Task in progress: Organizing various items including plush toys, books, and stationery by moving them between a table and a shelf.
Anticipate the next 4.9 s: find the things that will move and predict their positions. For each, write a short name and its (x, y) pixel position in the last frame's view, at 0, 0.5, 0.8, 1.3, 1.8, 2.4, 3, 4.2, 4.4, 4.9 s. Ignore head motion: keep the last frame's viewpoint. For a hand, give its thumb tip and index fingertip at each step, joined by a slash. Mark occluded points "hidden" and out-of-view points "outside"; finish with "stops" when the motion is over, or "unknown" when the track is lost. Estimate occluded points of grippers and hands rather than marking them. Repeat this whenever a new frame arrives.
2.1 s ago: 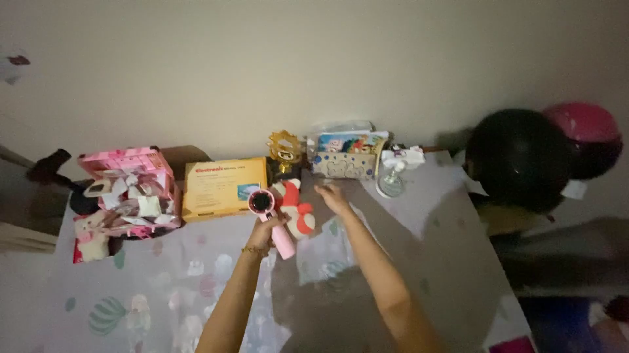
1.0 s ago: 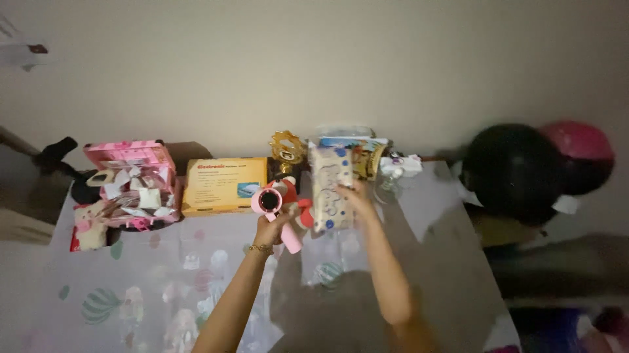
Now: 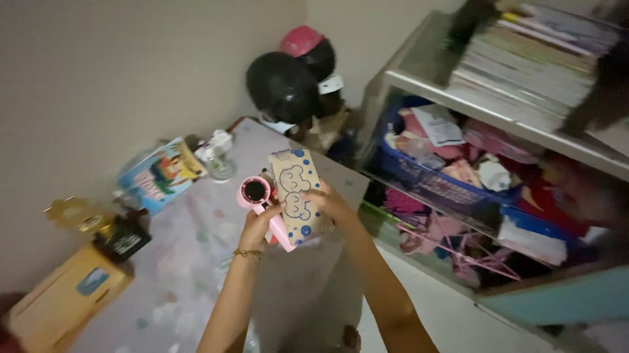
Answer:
pink handheld fan: (265, 207) (368, 180) (392, 152) (389, 86) (405, 43) (425, 39) (428, 40) (445, 47) (444, 53) (481, 62)
red and white plush toy: (271, 235) (322, 183) (348, 156) (386, 117) (392, 79) (410, 71) hidden hidden hidden hidden
beige cartoon pouch with blue dots: (298, 194) (398, 173) (420, 148) (421, 87) (435, 52) (453, 46) (447, 56) (458, 62) (456, 70) (493, 80)
tall stack of books and papers: (531, 67) (531, 67) (531, 67) (531, 67) (531, 67) (531, 67) (531, 67) (547, 68) (550, 71) (594, 85)
left hand: (290, 203)/(282, 199) (398, 180)/(382, 175) (423, 154)/(404, 150) (413, 91)/(401, 84) (419, 55)/(412, 52) (441, 48)/(428, 49) (451, 48)/(433, 51) (461, 57)/(449, 63) (458, 65)/(452, 69) (495, 69)/(484, 70)
right hand: (297, 192)/(302, 183) (397, 170)/(398, 160) (413, 145)/(414, 137) (422, 82)/(432, 80) (440, 57)/(459, 37) (472, 53)/(469, 46) (563, 60)/(565, 60) outside/(618, 106) outside/(607, 112) outside

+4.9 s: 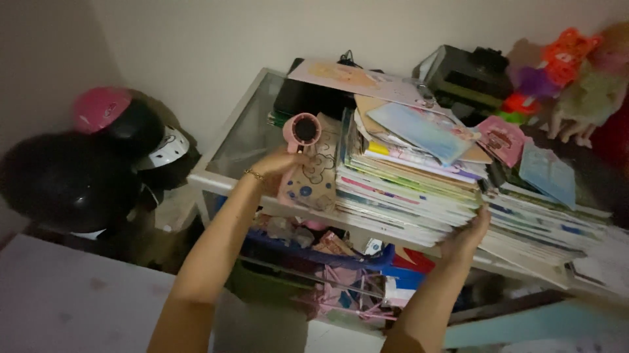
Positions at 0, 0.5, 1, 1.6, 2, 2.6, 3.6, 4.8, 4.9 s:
pink handheld fan: (299, 145) (292, 142) (286, 144) (256, 141) (240, 137) (235, 136) (310, 136) (314, 151) (314, 151)
red and white plush toy: hidden hidden hidden (242, 176) (259, 163) (256, 159) (267, 149) (263, 156) (263, 156)
beige cartoon pouch with blue dots: (316, 167) (316, 160) (315, 163) (284, 157) (301, 160) (299, 155) (294, 192) stops
left hand: (313, 157)/(309, 151) (306, 163)/(303, 154) (310, 162)/(304, 151) (277, 145)/(273, 145) (250, 154)/(252, 151) (248, 137)/(248, 140) (260, 146)/(249, 131) (203, 229)/(197, 213) (176, 266)/(166, 251)
right hand: (487, 205)/(475, 213) (486, 217)/(478, 217) (478, 221)/(491, 224) (276, 186)/(269, 156) (302, 189)/(289, 155) (284, 158)/(284, 149) (282, 157)/(305, 166) (240, 226)/(240, 223) (199, 251)/(201, 247)

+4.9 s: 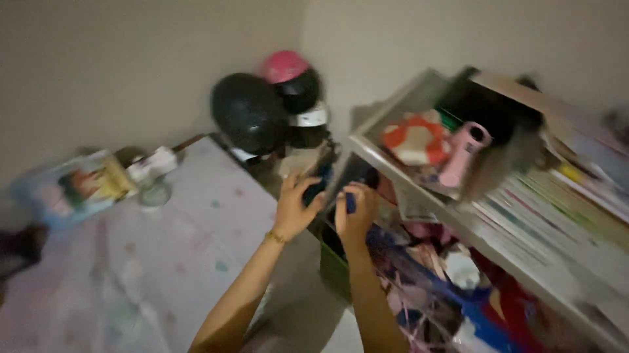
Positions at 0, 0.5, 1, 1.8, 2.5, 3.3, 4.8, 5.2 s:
blue Skola book: (79, 188) (79, 188) (79, 188) (80, 189) (69, 205) (82, 282) (48, 310) (33, 305)
white papers in plastic sleeve: hidden (31, 175) (31, 175) (31, 175) (31, 175) (32, 197) (61, 285) (50, 282)
left hand: (323, 195)/(321, 180) (172, 281)/(162, 276) (60, 308)/(45, 303) (35, 263)/(32, 259) (57, 258)/(55, 259) (65, 285)/(69, 293) outside/(21, 312) outside
right hand: (341, 192)/(344, 190) (222, 253)/(225, 248) (131, 257)/(136, 252) (83, 179)/(79, 148) (89, 192)/(81, 187) (53, 191)/(39, 164) (59, 279)/(83, 279) (47, 275)/(76, 277)

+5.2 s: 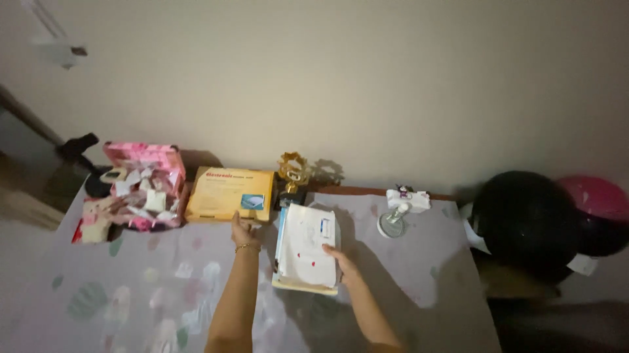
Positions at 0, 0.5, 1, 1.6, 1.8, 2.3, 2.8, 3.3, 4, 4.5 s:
blue Skola book: (281, 245) (290, 236) (283, 253) (265, 284) (269, 278) (314, 272) (427, 254) (545, 237) (615, 201) (604, 189)
white papers in plastic sleeve: (310, 246) (321, 239) (315, 258) (291, 293) (299, 297) (354, 313) (448, 347) (602, 293) (628, 172) (607, 163)
yellow electronic scale box: (231, 194) (226, 184) (218, 232) (248, 268) (278, 278) (341, 303) (410, 329) (500, 290) (559, 198) (551, 191)
left hand: (236, 205)/(238, 217) (239, 194)/(243, 200) (228, 251)/(227, 253) (249, 291)/(242, 295) (272, 288)/(271, 280) (316, 282)/(323, 284) (400, 299)/(393, 307) (457, 238)/(465, 245) (512, 198)/(501, 198) (549, 183)/(524, 184)
right hand: (314, 242)/(316, 250) (320, 244)/(326, 244) (318, 256)/(323, 254) (296, 278)/(308, 267) (306, 285)/(322, 270) (361, 304)/(390, 282) (444, 338)/(431, 335) (572, 298)/(551, 287) (593, 180)/(589, 211) (576, 180)/(595, 199)

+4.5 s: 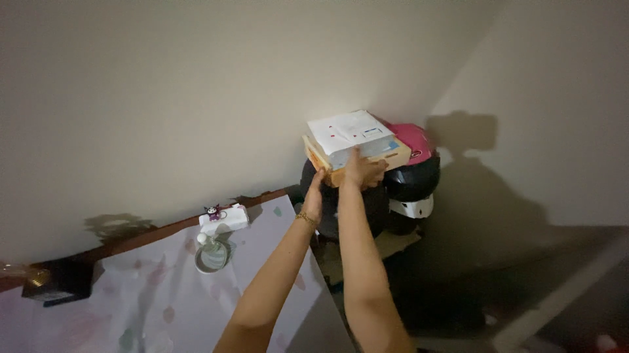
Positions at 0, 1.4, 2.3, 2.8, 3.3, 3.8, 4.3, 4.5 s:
white papers in plastic sleeve: (349, 132) (340, 142) stops
yellow electronic scale box: (356, 160) (345, 150) stops
left hand: (322, 166)/(318, 167) outside outside outside outside outside outside outside
right hand: (357, 148)/(383, 160) (59, 335)/(71, 320) outside outside outside outside outside/(8, 348) outside

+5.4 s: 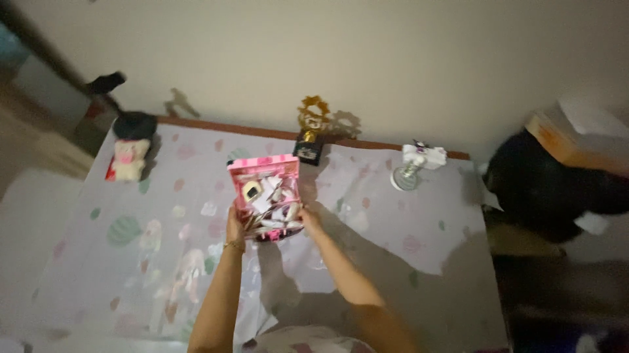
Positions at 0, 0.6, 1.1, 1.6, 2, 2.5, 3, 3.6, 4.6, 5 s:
open pink toy case: (267, 198) (313, 190) (485, 155) outside outside outside outside stops
left hand: (232, 199)/(243, 196) (280, 193)/(279, 190) (454, 155)/(441, 146) outside (628, 83)/(594, 82) outside/(608, 86) outside/(599, 87) (624, 115)/(606, 106) (401, 179)/(394, 167) (421, 179)/(410, 159)
right hand: (297, 212)/(296, 211) (344, 207)/(340, 212) (508, 189)/(502, 187) outside outside outside outside outside (426, 163)/(423, 135) (420, 168)/(420, 145)

